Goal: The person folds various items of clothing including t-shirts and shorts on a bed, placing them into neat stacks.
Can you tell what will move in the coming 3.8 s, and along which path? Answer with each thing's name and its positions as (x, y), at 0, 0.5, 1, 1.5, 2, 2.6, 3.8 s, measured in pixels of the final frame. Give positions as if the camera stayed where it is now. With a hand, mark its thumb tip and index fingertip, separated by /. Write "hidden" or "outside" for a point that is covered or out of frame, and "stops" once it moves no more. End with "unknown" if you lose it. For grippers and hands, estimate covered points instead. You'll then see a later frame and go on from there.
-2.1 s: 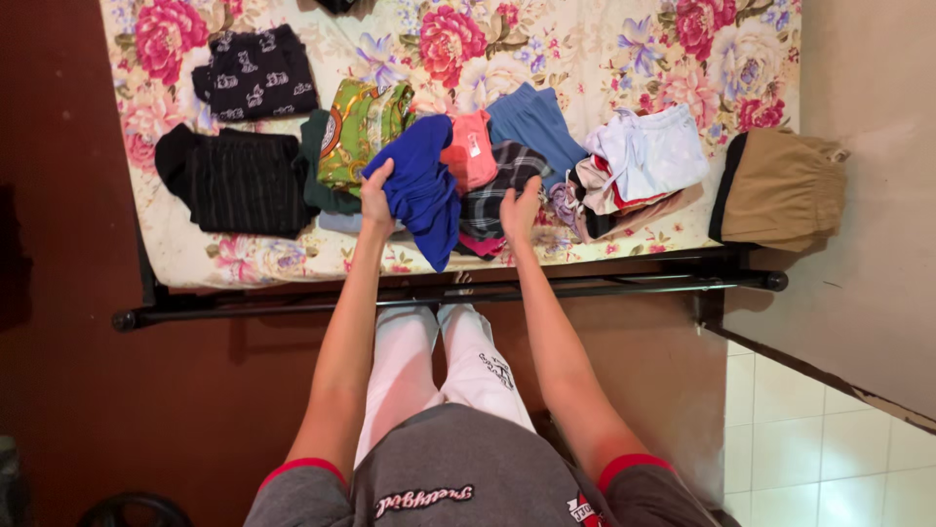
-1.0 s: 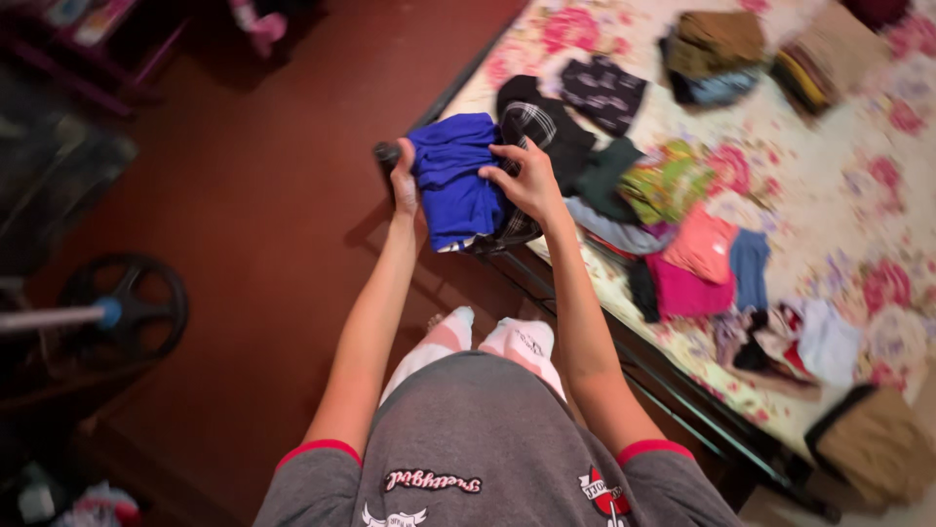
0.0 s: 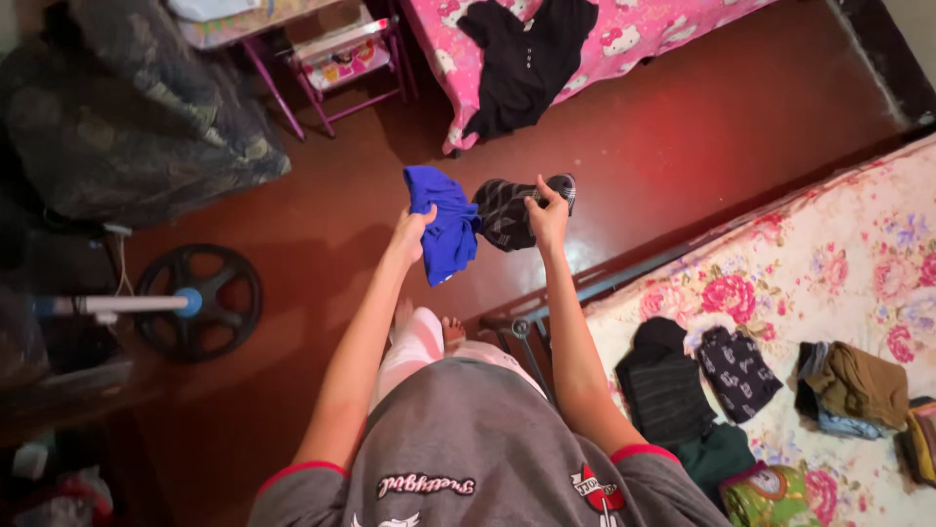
royal blue t-shirt: (443, 222) (432, 53) outside outside outside outside (560, 106)
black plaid garment: (515, 212) (521, 59) (504, 19) stops
left hand: (436, 210)/(441, 204) (436, 74)/(441, 67) outside/(479, 5) (545, 46)/(547, 55) (508, 80)/(516, 74) (462, 49)/(463, 41) (585, 446)/(592, 444)
right hand: (528, 202)/(540, 179) (536, 37)/(552, 17) (521, 56)/(499, 55) (604, 57)/(620, 52) (527, 97)/(527, 98) outside (596, 484)/(600, 476)

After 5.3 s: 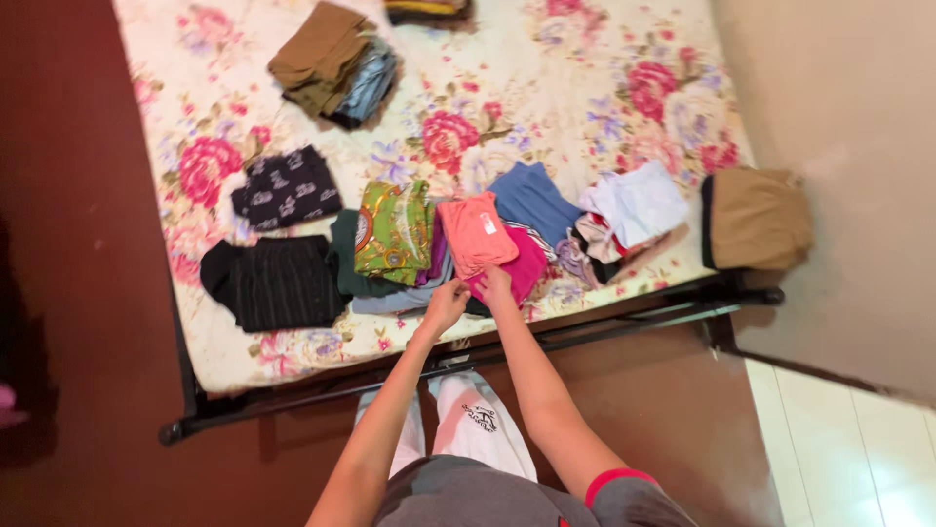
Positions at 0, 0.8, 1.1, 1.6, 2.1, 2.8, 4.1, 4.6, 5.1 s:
coral folded shirt: (477, 234) (459, 281) (389, 302) (104, 515) outside outside hidden hidden hidden
left hand: (469, 293)/(466, 288) (433, 287)/(444, 275) (363, 307)/(370, 286) (92, 522)/(103, 478) outside outside outside/(269, 521) (417, 463)/(425, 459) (475, 311)/(473, 307)
right hand: (484, 262)/(484, 261) (489, 301)/(488, 289) (427, 325)/(424, 295) (192, 491)/(177, 448) outside outside outside/(334, 523) (471, 470)/(472, 453) (518, 335)/(515, 327)

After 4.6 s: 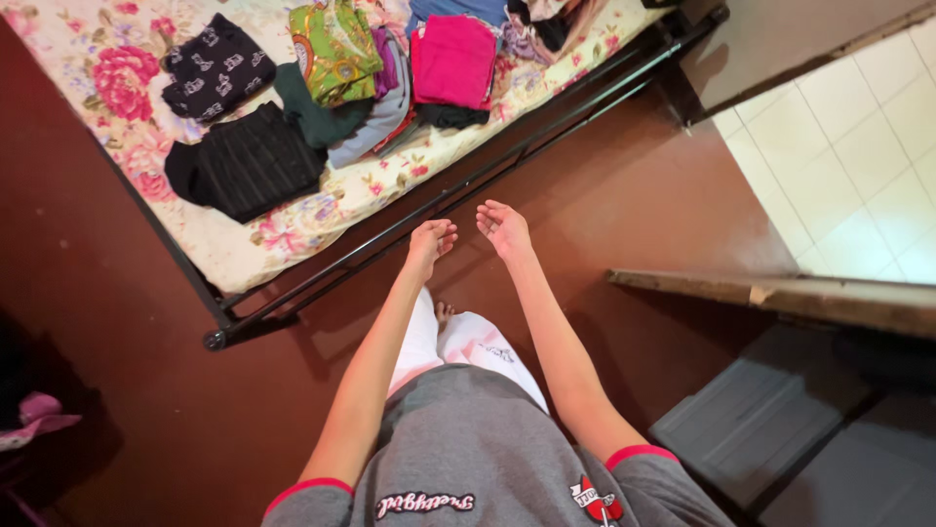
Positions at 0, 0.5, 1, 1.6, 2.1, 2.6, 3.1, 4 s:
magenta folded garment: (453, 62) (453, 62) (456, 59) (475, 39) (484, 49) (524, 37) (548, 57) (524, 40)
left hand: (443, 226)/(450, 223) (447, 101)/(444, 103) (444, 74)/(415, 71) (456, 70)/(455, 70) (495, 26)/(470, 8) (475, 10)/(476, 15) (457, 33)/(444, 31) (477, 29)/(477, 45)
right hand: (495, 213)/(491, 204) (495, 99)/(489, 96) (479, 84)/(481, 83) (474, 24)/(476, 32) (495, 44)/(485, 59) (548, 17)/(527, 25) (573, 29)/(561, 35) outside

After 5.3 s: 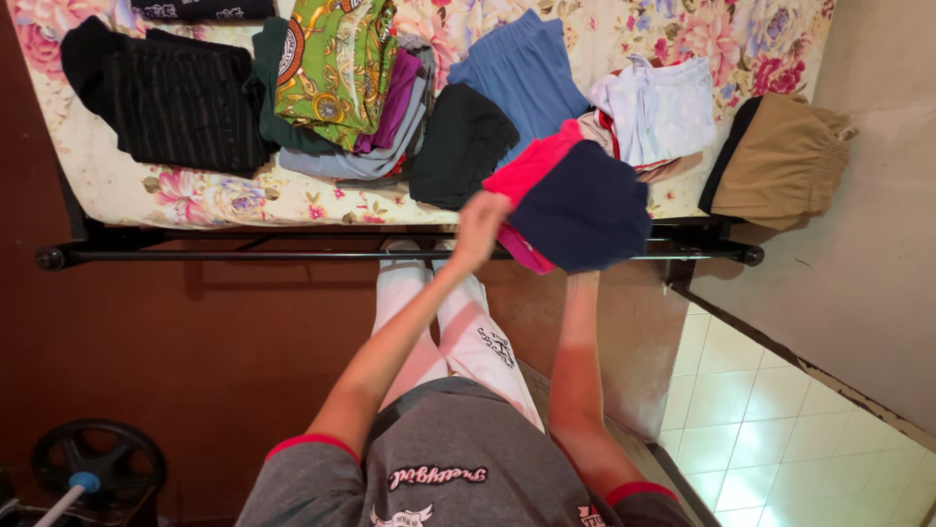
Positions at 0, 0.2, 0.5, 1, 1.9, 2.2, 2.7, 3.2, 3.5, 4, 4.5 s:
magenta folded garment: (524, 252) (504, 255) hidden hidden outside outside outside outside stops
black and white striped garment: hidden hidden (463, 110) (137, 244) hidden hidden hidden outside stops
red Fila shirt: (529, 164) (495, 162) (388, 221) (100, 412) outside outside outside outside stops
navy folded garment: (582, 208) (547, 201) (482, 206) (149, 327) outside outside outside outside stops
left hand: (503, 203)/(506, 206) (453, 174)/(456, 175) (352, 180)/(404, 163) (59, 403)/(97, 348) outside outside outside outside outside outside outside
right hand: (581, 218)/(594, 193) (555, 207)/(566, 182) (503, 204)/(511, 173) (137, 314)/(122, 278) outside outside outside outside outside outside outside

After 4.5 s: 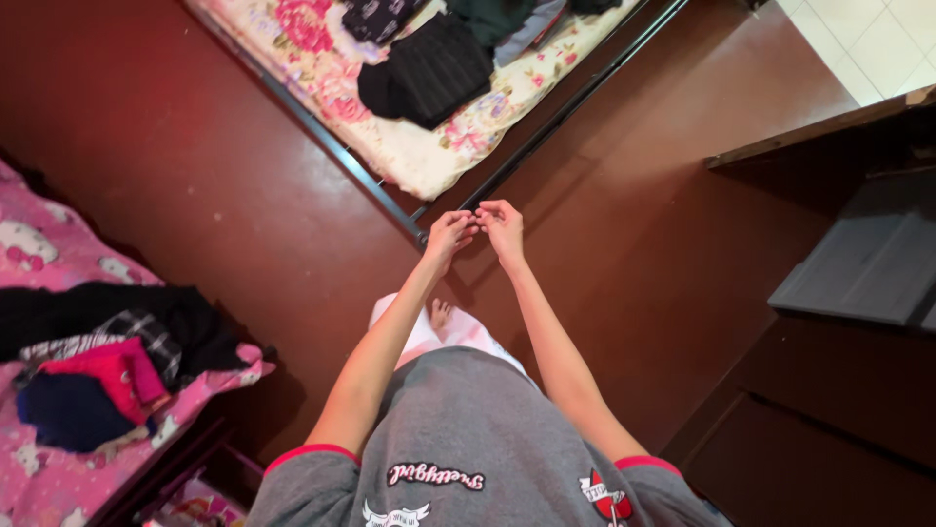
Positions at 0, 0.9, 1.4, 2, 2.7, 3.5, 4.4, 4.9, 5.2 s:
black pinstriped shorts: (439, 69) (439, 69) (437, 60) (442, 34) (429, 156) (429, 167) stops
black t-shirt with white label: hidden hidden hidden hidden (435, 90) (410, 138) (123, 378) stops
left hand: (462, 219)/(467, 215) (451, 109)/(452, 110) (439, 100)/(442, 112) (441, 60)/(436, 65) (448, 171)/(450, 174) (415, 137)/(415, 130) (248, 343)/(248, 330) (334, 171)/(340, 165) (411, 107)/(416, 104)
right hand: (485, 212)/(481, 204) (479, 76)/(474, 73) (483, 94)/(477, 94) (478, 98)/(471, 102) (465, 86)/(462, 98) (424, 98)/(414, 91) (183, 326)/(176, 326) (334, 133)/(326, 134) (433, 71)/(426, 73)

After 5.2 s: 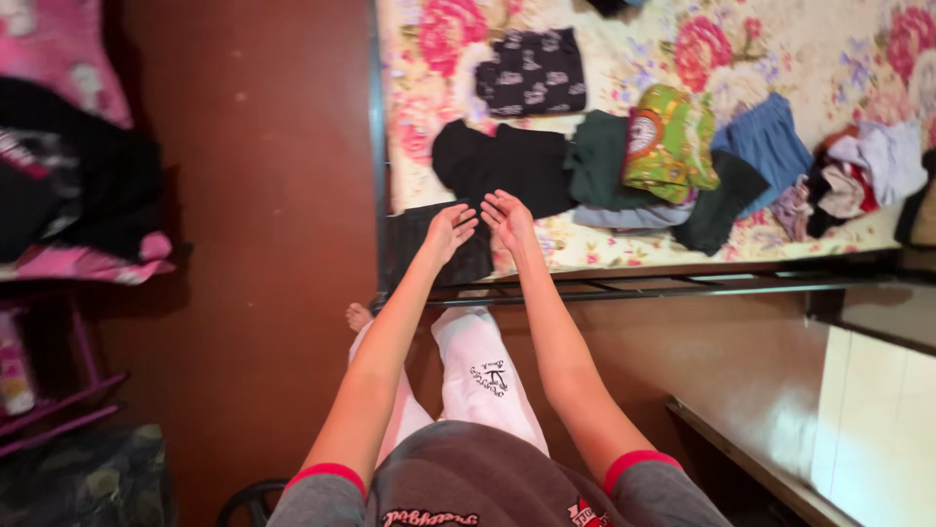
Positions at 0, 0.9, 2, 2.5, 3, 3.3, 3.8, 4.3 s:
plain black garment: (502, 167) (530, 152) (571, 229) (523, 314) (531, 284) (585, 247) (506, 237) (500, 219)
left hand: (455, 209)/(463, 207) (552, 176)/(539, 150) (519, 206)/(514, 139) (547, 286)/(558, 242) (425, 287)/(420, 261) (402, 226)/(407, 215) (429, 199)/(427, 188) (445, 192)/(439, 183)
right hand: (499, 200)/(495, 190) (564, 170)/(570, 134) (621, 206)/(644, 193) (549, 301)/(552, 236) (578, 276)/(590, 261) (694, 243)/(724, 233) (505, 332)/(512, 313) (493, 326)/(499, 307)

